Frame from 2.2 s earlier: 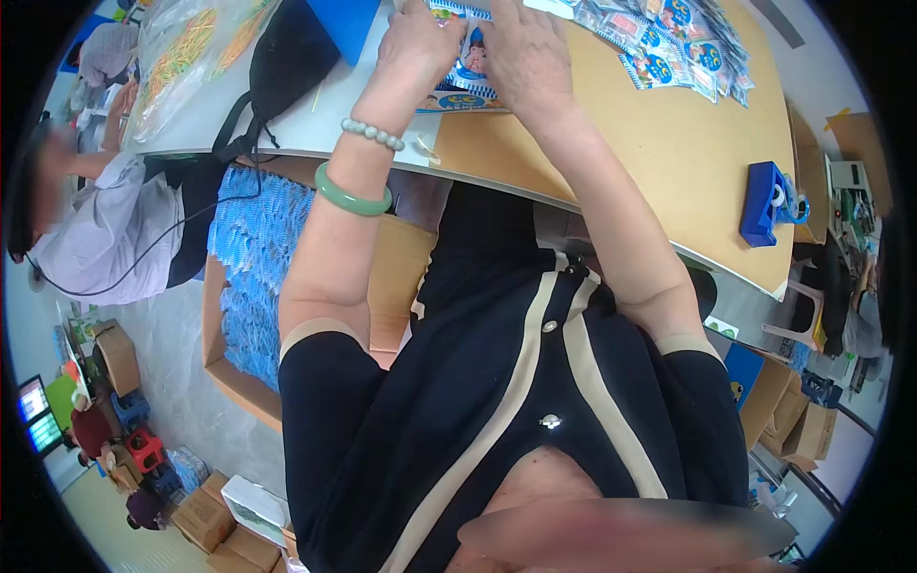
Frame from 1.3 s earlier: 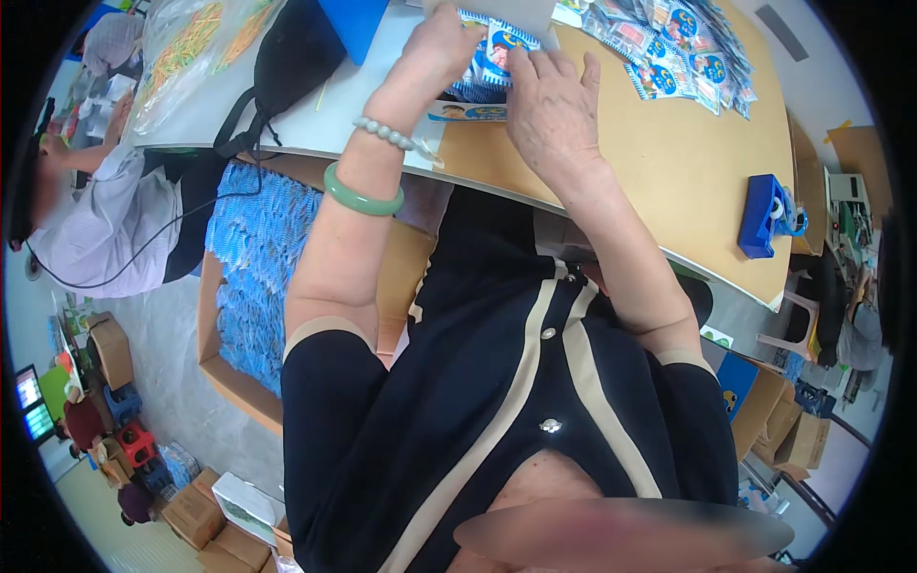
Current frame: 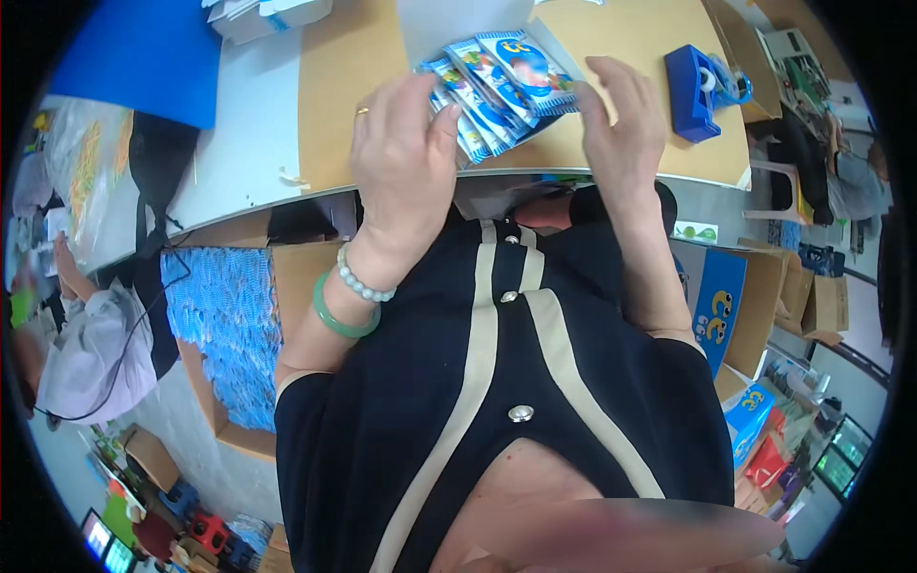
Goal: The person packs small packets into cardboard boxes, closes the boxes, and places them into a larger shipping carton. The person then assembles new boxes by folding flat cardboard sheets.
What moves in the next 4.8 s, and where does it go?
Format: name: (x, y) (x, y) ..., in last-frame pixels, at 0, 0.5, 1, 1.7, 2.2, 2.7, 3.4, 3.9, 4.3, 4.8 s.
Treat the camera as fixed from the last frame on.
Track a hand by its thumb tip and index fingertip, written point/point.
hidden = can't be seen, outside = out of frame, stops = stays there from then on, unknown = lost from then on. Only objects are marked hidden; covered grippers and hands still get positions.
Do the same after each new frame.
bunch of small blue packets: (496, 93) (498, 92) (499, 91) (501, 88) (506, 90) (510, 104) (507, 109) (508, 100) (498, 86) (499, 115)
left hand: (460, 117)/(435, 82) (482, 101)/(476, 96) (500, 110)/(490, 98) (508, 114)/(493, 100) (508, 106)/(516, 86) (513, 76)/(522, 80) (537, 71)/(544, 64) (519, 102)/(517, 87) (528, 112)/(540, 76) (521, 117)/(521, 96)
right hand: (583, 86)/(593, 55) (542, 107)/(536, 74) (544, 109)/(539, 90) (543, 92)/(551, 81) (557, 93)/(552, 69) (553, 81)/(551, 74) (565, 76)/(565, 76) (550, 103)/(541, 87) (580, 103)/(576, 79) (526, 82)/(519, 55)

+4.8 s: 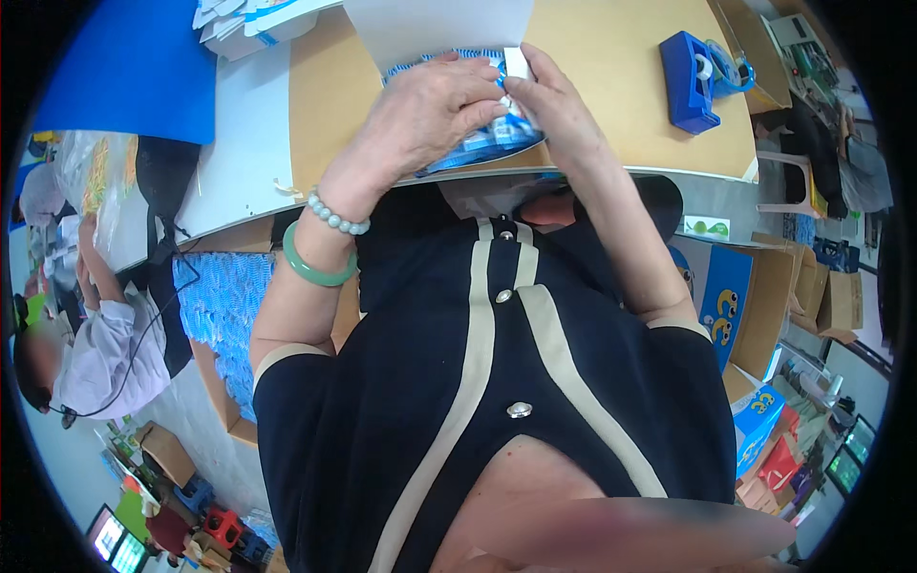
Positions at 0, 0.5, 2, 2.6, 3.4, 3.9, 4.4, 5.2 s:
white and blue printed cardboard box: (461, 103) (457, 100) (458, 105) (479, 91) (482, 100) (478, 105) (479, 99) (473, 63)
bunch of small blue packets: (473, 112) (461, 101) (471, 112) (478, 97) (477, 145) (472, 149) hidden hidden
left hand: (495, 112)/(495, 91) (510, 120)/(508, 98) (497, 91)/(503, 71) (439, 71)/(410, 44) (444, 110)/(464, 77) (435, 130)/(456, 83) (439, 127)/(470, 88) (452, 96)/(474, 50)
right hand: (502, 76)/(498, 50) (538, 119)/(547, 83) (516, 86)/(504, 50) (513, 74)/(509, 39) (519, 88)/(501, 55) (526, 118)/(502, 68) (527, 120)/(505, 72) (527, 90)/(488, 50)

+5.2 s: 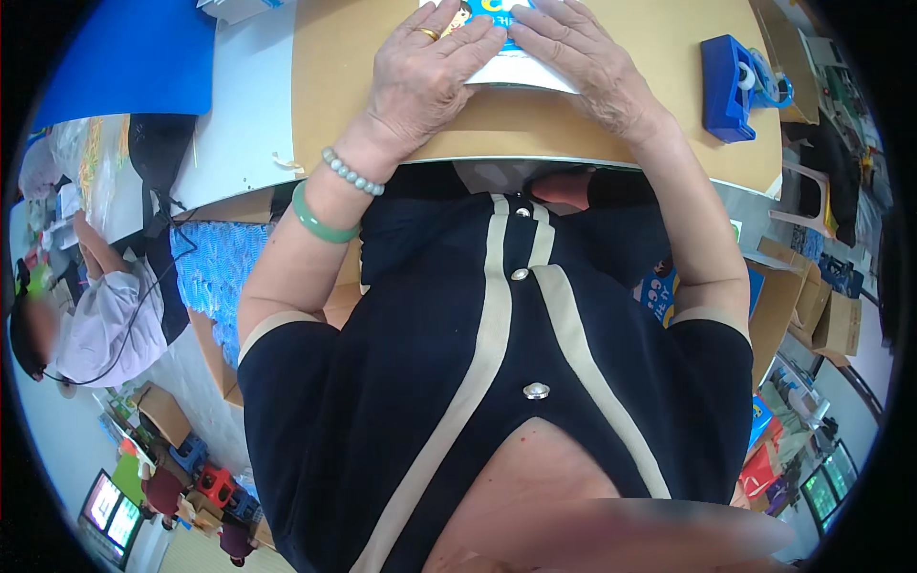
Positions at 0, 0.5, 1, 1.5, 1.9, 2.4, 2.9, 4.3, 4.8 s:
white and blue printed cardboard box: (499, 40) (497, 37) (505, 34) (500, 38) (502, 42) (495, 45) (496, 42) (512, 23) (513, 24)
left hand: (472, 74)/(502, 28) (474, 75)/(504, 36) (484, 57)/(501, 12) (487, 51)/(491, 11) (486, 54)/(496, 11) (452, 61)/(462, 30) (454, 82)/(467, 45) (530, 63)/(523, 22) (532, 64)/(524, 22)
right hand: (555, 75)/(517, 29) (546, 91)/(528, 39) (528, 74)/(515, 27) (531, 61)/(519, 32) (533, 62)/(519, 31) (543, 69)/(525, 31) (552, 83)/(534, 41) (713, 110)/(750, 110) (739, 101)/(734, 100)

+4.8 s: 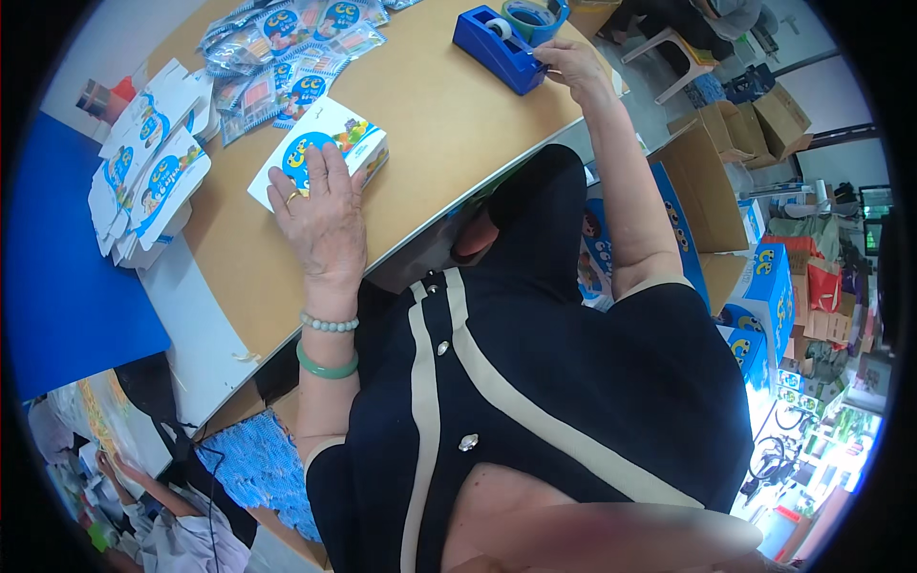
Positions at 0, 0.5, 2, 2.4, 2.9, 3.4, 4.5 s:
white and blue printed cardboard box: (321, 158) (320, 158) (319, 155) (318, 153) (316, 154) (316, 208) (679, 213)
left hand: (355, 175)/(326, 150) (353, 175)/(326, 148) (355, 177)/(335, 160) (354, 182)/(346, 167) (351, 166)/(345, 162) (310, 237)/(285, 222) (454, 197)/(481, 159)
right hand: (533, 53)/(530, 55) (551, 54)/(555, 53) (344, 153)/(353, 160) (362, 154)/(364, 161) (399, 126)/(397, 113) (330, 244)/(302, 203) (677, 226)/(686, 205)

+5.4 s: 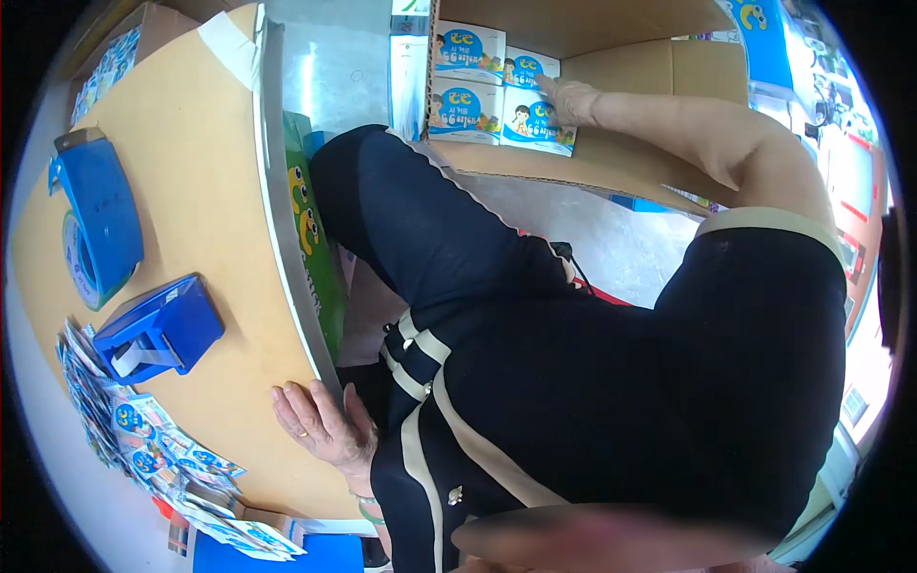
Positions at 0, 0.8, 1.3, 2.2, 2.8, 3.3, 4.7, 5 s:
white and blue printed cardboard box: hidden (249, 561) (229, 534) outside outside (340, 552) outside (342, 551)
left hand: (342, 387)/(310, 379) (258, 517)/(237, 535) (231, 505)/(221, 510) outside outside (323, 558)/(303, 549) (329, 569)/(316, 571) (365, 510)/(361, 515)
right hand: (548, 123)/(538, 84) outside (327, 246)/(287, 184) (278, 532)/(226, 503) (344, 561)/outside (267, 513)/(222, 509) outside (341, 498)/(334, 502)

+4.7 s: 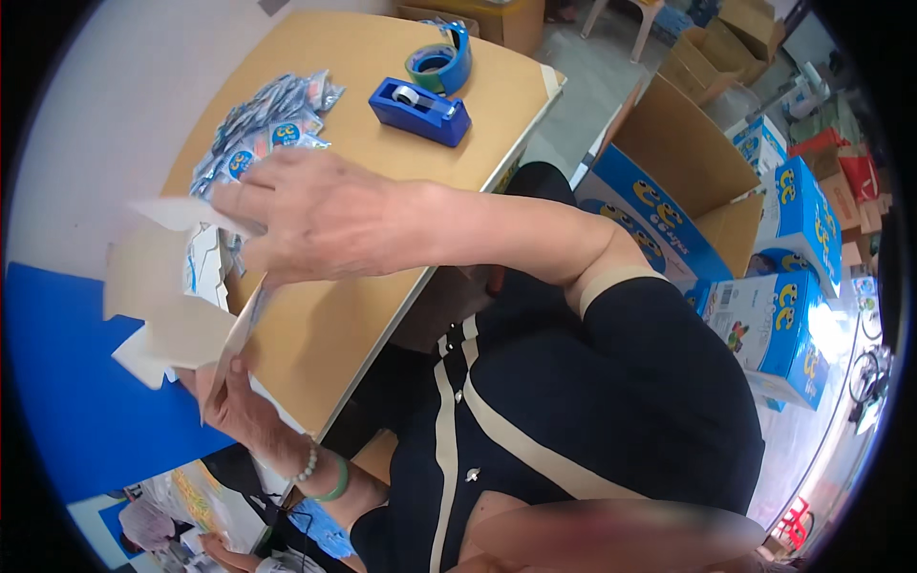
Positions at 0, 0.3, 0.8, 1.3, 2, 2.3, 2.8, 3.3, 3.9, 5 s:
white and blue printed cardboard box: (193, 294) (311, 309) (288, 312) (285, 306) (302, 324) (311, 310) (319, 298) (324, 307) (327, 326) (244, 360)
left hand: (234, 351)/(221, 339) (334, 356)/(326, 354) (300, 323)/(287, 319) (290, 324)/(272, 307) (314, 339)/(320, 341) (318, 338)/(317, 325) (285, 305)/(273, 291) (292, 302)/(285, 285) (294, 317)/(291, 298) (298, 374)/(292, 380)
right hand: (282, 270)/(285, 242) (374, 282)/(367, 278) (337, 271)/(366, 255) (338, 288)/(332, 261) (358, 286)/(323, 270) (334, 251)/(316, 214) (329, 255)/(313, 235) (326, 281)/(302, 264) (353, 263)/(357, 246) (267, 236)/(249, 217)

